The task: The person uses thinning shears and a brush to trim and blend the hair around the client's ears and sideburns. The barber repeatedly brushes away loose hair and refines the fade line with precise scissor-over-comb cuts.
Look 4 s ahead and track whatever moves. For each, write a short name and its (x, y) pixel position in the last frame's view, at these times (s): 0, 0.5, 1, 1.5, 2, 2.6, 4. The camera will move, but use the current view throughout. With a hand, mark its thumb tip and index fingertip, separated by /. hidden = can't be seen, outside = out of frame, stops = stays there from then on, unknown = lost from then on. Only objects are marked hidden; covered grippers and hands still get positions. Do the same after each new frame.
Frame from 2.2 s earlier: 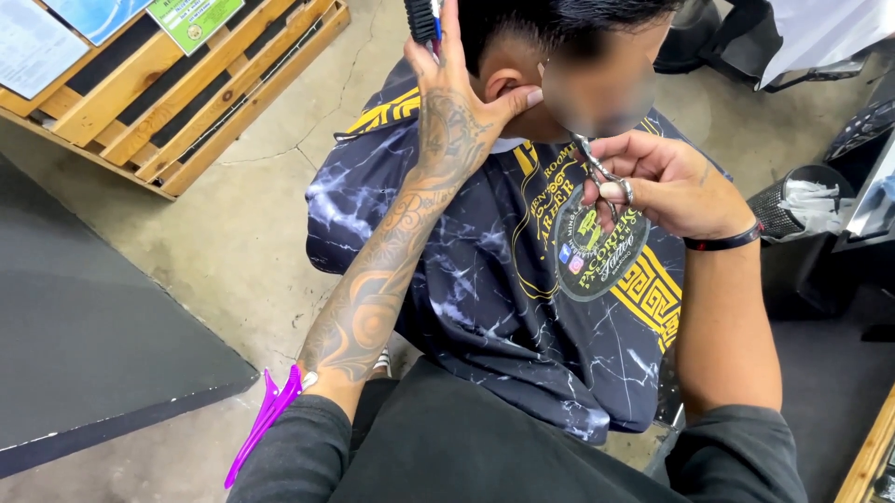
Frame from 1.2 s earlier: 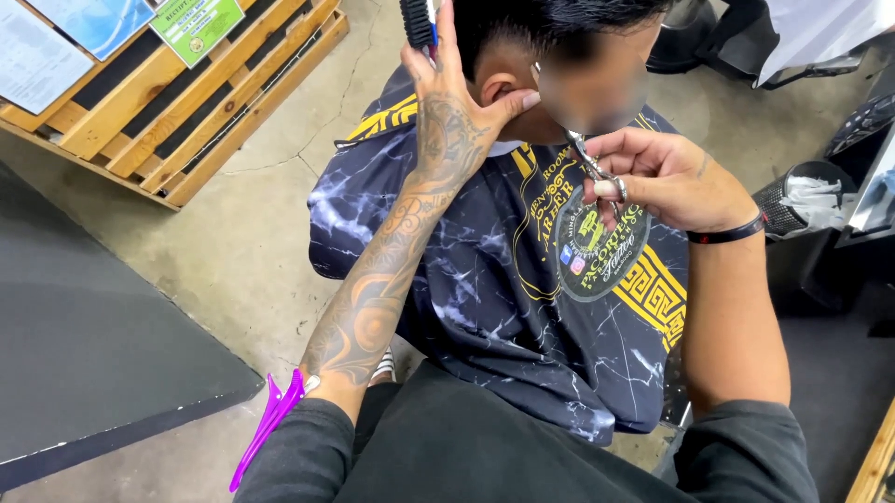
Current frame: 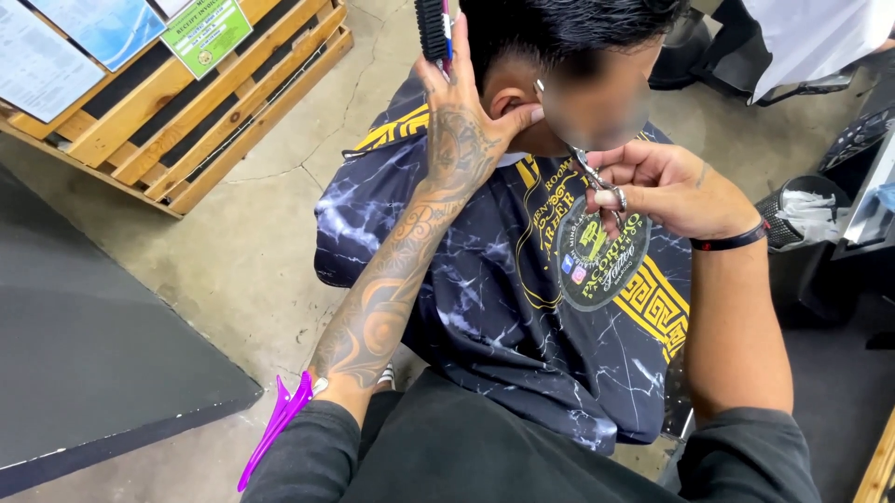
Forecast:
silver thinning shears: (587, 168) (589, 238) (610, 222) (567, 162) stops
small striped fade brush: (435, 34) (505, 54) (378, 27) (396, 38) (404, 39) stops
left hand: (551, 109)/(456, 15) (525, 145)/(510, 143) (471, 74)/(450, 42) (507, 95)/(431, 27) (514, 100)/(436, 30) stops
right hand: (605, 200)/(582, 168) (631, 274)/(595, 240) (633, 265)/(609, 229) (582, 216)/(567, 181) (588, 219)/(572, 183) (590, 213)/(574, 176) (593, 213)/(574, 175)

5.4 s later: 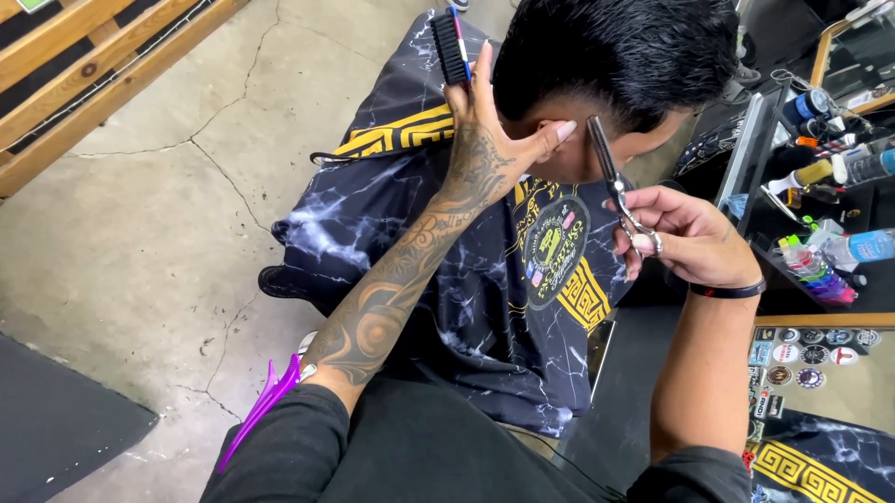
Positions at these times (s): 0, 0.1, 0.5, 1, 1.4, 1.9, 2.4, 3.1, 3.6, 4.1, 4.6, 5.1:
silver thinning shears: (617, 189) (616, 191) (564, 249) (446, 237) (412, 228) (410, 225) (389, 215) (493, 267) (494, 239) (458, 223) (575, 251) (616, 201)
small striped fade brush: (450, 49) (452, 49) (430, 120) (398, 199) (366, 195) (353, 190) (344, 183) (399, 179) (450, 199) (420, 192) (440, 90) (457, 73)
left hand: (566, 130)/(484, 44) (569, 132)/(485, 43) (502, 187)/(485, 138) (445, 243)/(443, 232) (409, 234)/(414, 234) (393, 231)/(398, 235) (383, 219)/(386, 237) (451, 229)/(445, 192) (488, 248)/(481, 250) (456, 237)/(452, 249) (486, 143)/(483, 110) (578, 135)/(478, 68)
right hand: (640, 243)/(617, 206) (639, 244)/(617, 208) (554, 272)/(571, 220) (450, 281)/(450, 232) (429, 283)/(421, 241) (428, 279)/(425, 224) (412, 278)/(408, 230) (494, 325)/(484, 263) (488, 290)/(504, 238) (463, 285)/(467, 238) (565, 315)/(558, 262) (625, 266)/(600, 217)

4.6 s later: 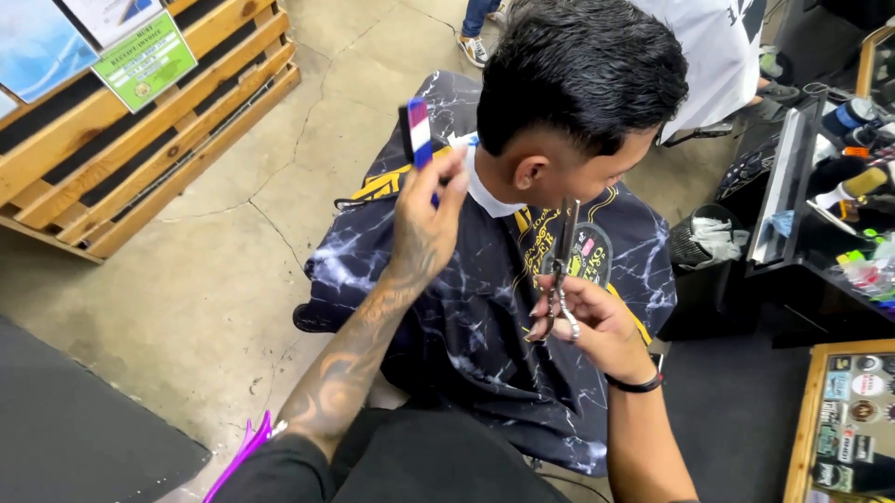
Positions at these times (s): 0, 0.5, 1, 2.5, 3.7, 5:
silver thinning shears: (559, 268) (593, 218) (588, 210) (593, 208) (651, 256) (591, 204)
small striped fade brush: (418, 136) (439, 121) (437, 125) (435, 122) (479, 148) (447, 132)
left hand: (462, 176)/(458, 149) (547, 162)/(460, 115) (540, 167)/(460, 121) (543, 165)/(457, 118) (498, 196)/(514, 205) (556, 173)/(466, 128)
right hand: (554, 329)/(545, 280) (606, 279)/(583, 235) (611, 267)/(587, 234) (621, 257)/(592, 226) (673, 315)/(643, 270) (617, 252)/(587, 217)

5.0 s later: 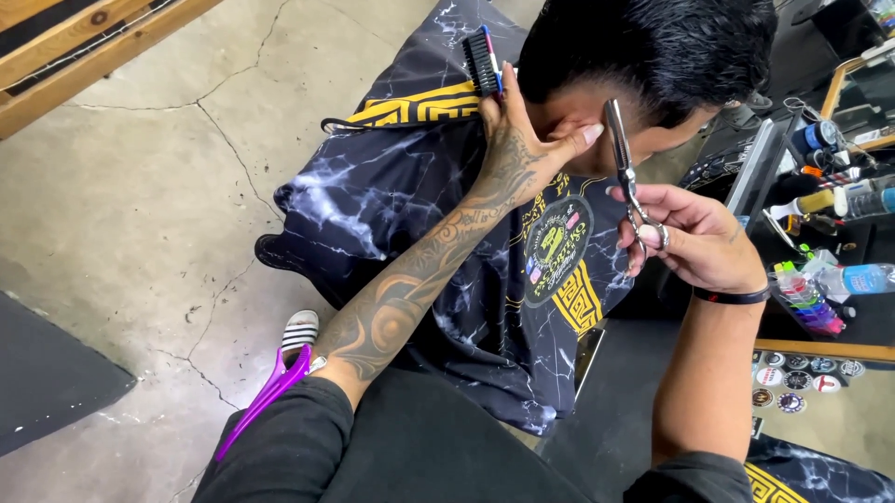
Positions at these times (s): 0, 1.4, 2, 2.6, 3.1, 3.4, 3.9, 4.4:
silver thinning shears: (628, 179) (613, 283) (635, 305) (638, 313) (642, 324) (622, 319) (572, 307) (503, 307)
small striped fade brush: (482, 63) (579, 114) (588, 197) (676, 160) (595, 205) (646, 136) (470, 92) (550, 68)
left hand: (597, 138)/(501, 63) (550, 160)/(528, 173) (590, 217)/(534, 219) (657, 204)/(609, 203) (579, 231)/(546, 231) (634, 176)/(607, 191) (433, 134)/(456, 131) (494, 85)/(494, 94)
right hand: (647, 235)/(618, 192) (625, 334)/(608, 290) (642, 359)/(630, 318) (640, 361)/(632, 321) (648, 371)/(635, 333) (628, 365)/(616, 329) (554, 349)/(555, 307) (482, 348)/(488, 310)

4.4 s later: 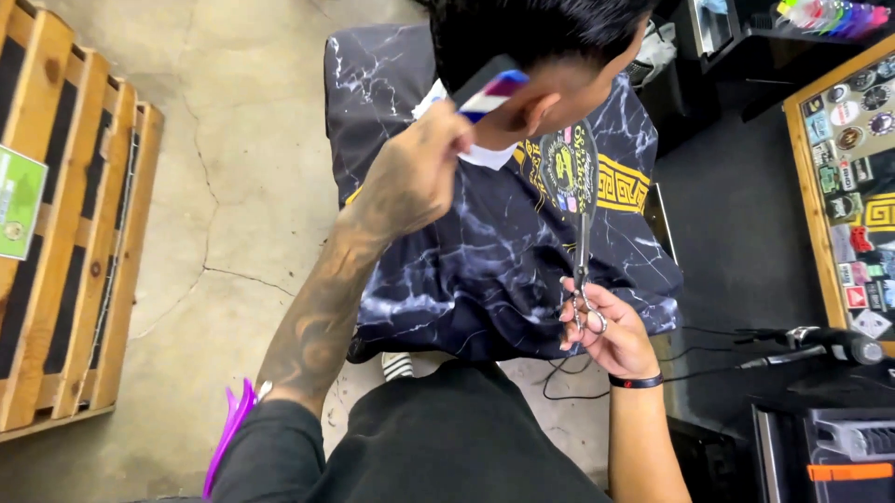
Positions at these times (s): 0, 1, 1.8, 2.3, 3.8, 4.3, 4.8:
silver thinning shears: (580, 275) (628, 151) (618, 121) (624, 117) (621, 111) (618, 114) (614, 116)
small striped fade brush: (489, 92) (560, 213) stops
left hand: (453, 139)/(461, 149) (549, 155)/(553, 122) (548, 153)/(549, 117) (553, 152)/(554, 107) stops
right hand: (590, 320)/(570, 285) (675, 200)/(626, 165) (671, 163)/(617, 134) (682, 159)/(628, 125) (681, 151)/(623, 124) (676, 153)/(621, 125) (674, 152)/(622, 124)

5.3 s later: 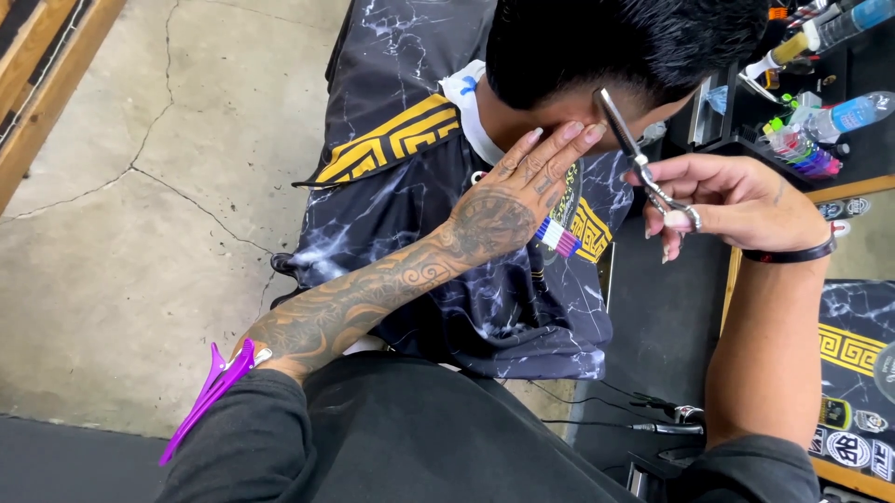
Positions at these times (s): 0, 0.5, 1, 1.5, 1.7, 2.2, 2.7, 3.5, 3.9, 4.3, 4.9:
silver thinning shears: (640, 163) (643, 162) (690, 293) (665, 362) (653, 387) (625, 281) (627, 182) (625, 172) (623, 173) (647, 286) (638, 308)
small striped fade brush: (557, 238) (556, 236) (468, 226) (579, 86) (514, 156) (556, 190) (573, 186) (572, 184) (570, 182) (597, 97) (618, 188)
left hand: (570, 181)/(588, 137) (567, 180)/(587, 137) (479, 274)/(437, 252) (550, 77)/(533, 75) (489, 133)/(482, 129) (547, 193)/(532, 167) (556, 171)/(591, 138) (556, 171)/(586, 140) (556, 169)/(584, 139) (564, 96)/(545, 96) (597, 188)/(573, 187)
right hand: (674, 223)/(636, 176) (686, 219)/(638, 175) (701, 346)/(676, 301) (665, 416)/(649, 360) (643, 443)/(639, 386) (638, 349)/(617, 282) (646, 247)/(619, 200) (651, 242)/(626, 190) (649, 239)/(622, 188) (662, 344)/(638, 289) (642, 356)/(627, 313)

